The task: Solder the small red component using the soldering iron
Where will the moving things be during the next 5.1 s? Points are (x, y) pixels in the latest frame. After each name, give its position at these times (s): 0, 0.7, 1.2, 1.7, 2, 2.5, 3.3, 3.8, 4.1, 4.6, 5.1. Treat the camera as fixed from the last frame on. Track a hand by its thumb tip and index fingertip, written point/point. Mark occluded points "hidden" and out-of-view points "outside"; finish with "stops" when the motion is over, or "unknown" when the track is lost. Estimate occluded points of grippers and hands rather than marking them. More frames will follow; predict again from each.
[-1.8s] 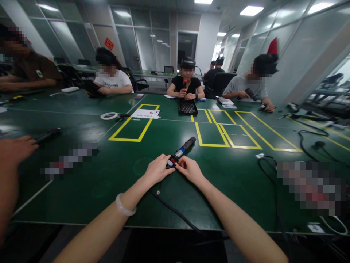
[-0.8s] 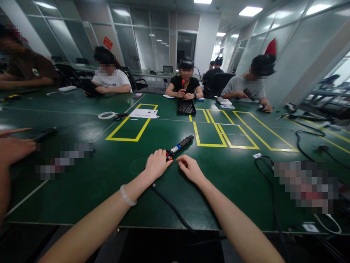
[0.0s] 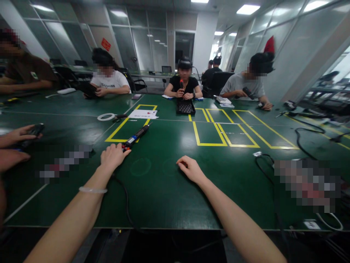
black and blue corded soldering iron: (134, 138) (132, 139) (132, 139) (132, 139) (132, 139) (132, 139) (133, 138) (154, 143) (174, 149) (180, 151) (179, 151)
small red component: (126, 149) (141, 147) (173, 164) stops
left hand: (131, 150)/(122, 148) (140, 143)/(141, 142) (173, 160)/(177, 156) (174, 163)/(176, 161) (173, 160)/(174, 166) (174, 164)/(175, 163) (130, 152)/(125, 146) (151, 159)/(146, 150) (169, 167)/(165, 156) (173, 169)/(172, 157) (172, 169)/(171, 156)

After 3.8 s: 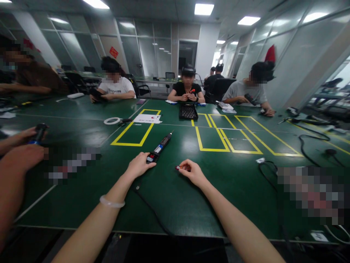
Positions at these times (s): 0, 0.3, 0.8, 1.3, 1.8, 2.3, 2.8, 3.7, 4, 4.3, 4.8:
black and blue corded soldering iron: (160, 148) (179, 155) (185, 156) (184, 157) (184, 156) (184, 155) (158, 145) (134, 142) (133, 143) (136, 143) (136, 143)
small red component: (178, 168) (178, 168) (178, 169) (178, 169) (177, 168) (177, 166) (149, 155) (144, 153) (143, 152) (141, 152) (178, 171)
left hand: (155, 163)/(151, 155) (173, 172)/(169, 161) (177, 174)/(176, 162) (176, 174)/(175, 161) (177, 173)/(173, 159) (176, 169)/(171, 158) (152, 156)/(145, 150) (130, 151)/(127, 150) (128, 149)/(125, 149) (140, 146)/(142, 146) (182, 164)/(184, 162)

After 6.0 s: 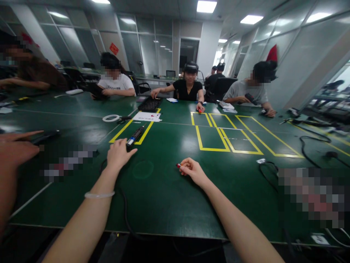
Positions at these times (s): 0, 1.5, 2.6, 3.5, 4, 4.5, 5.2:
black and blue corded soldering iron: (132, 140) (184, 156) (187, 155) (141, 140) (138, 140) stops
small red component: (178, 166) (176, 168) (176, 166) (133, 150) (145, 153) (162, 157) (181, 167)
left hand: (137, 149)/(129, 142) (173, 173)/(172, 163) (178, 169)/(174, 157) (137, 150)/(129, 148) (134, 149)/(130, 149) (163, 148)/(166, 148) (181, 169)/(182, 165)

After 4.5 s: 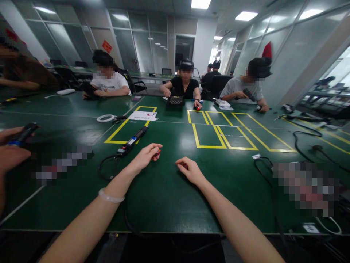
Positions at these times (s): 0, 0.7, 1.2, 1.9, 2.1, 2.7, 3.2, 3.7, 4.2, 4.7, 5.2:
black and blue corded soldering iron: (132, 141) (132, 141) (132, 141) (133, 141) (137, 143) (174, 152) (179, 154) (181, 153) (181, 152) (163, 146) (145, 138)
small red component: (157, 156) (177, 165) (175, 164) (174, 165) (174, 165) (174, 165) (173, 168) (174, 166) (174, 164) (155, 157) (138, 148)
left hand: (159, 147)/(161, 147) (177, 167)/(178, 163) (169, 160)/(169, 158) (131, 154)/(125, 149) (135, 156)/(129, 151) (167, 169)/(165, 162) (172, 172)/(170, 163) (174, 171)/(170, 159) (174, 166)/(168, 157) (157, 158)/(150, 154) (142, 149)/(134, 148)

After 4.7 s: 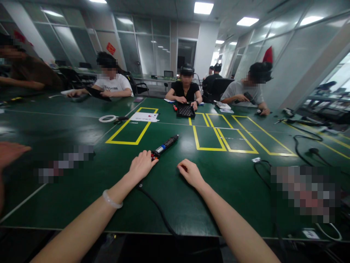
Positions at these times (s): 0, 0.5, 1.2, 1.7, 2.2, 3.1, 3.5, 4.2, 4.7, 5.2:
black and blue corded soldering iron: (163, 148) (146, 139) (126, 140) (125, 141) (125, 142) (125, 142) (125, 142) (125, 142) (129, 142) (160, 150)
small red component: (155, 159) (139, 148) (118, 151) (119, 151) (137, 145) (178, 165) (177, 164) (176, 165) (176, 166) (174, 167)
left hand: (158, 160)/(151, 155) (143, 150)/(135, 149) (122, 151)/(114, 151) (121, 154)/(118, 149) (140, 148)/(140, 147) (177, 162)/(180, 161) (177, 166)/(178, 164) (128, 151)/(118, 144) (128, 156)/(121, 154) (157, 166)/(152, 162)

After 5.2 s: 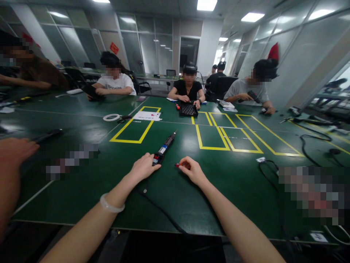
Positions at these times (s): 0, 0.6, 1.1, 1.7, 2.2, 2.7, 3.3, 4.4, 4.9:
black and blue corded soldering iron: (164, 148) (182, 155) (183, 154) (178, 150) (149, 144) (124, 142) (122, 141) stops
small red component: (177, 166) (176, 168) (177, 168) (169, 163) (141, 155) (118, 153) hidden (158, 155) (176, 167)
left hand: (160, 164)/(155, 160) (175, 172)/(173, 164) (178, 171)/(173, 161) (170, 165)/(166, 155) (144, 156)/(137, 152) (122, 152)/(112, 152) (120, 151)/(113, 150) (159, 148)/(162, 149) (176, 162)/(180, 161)

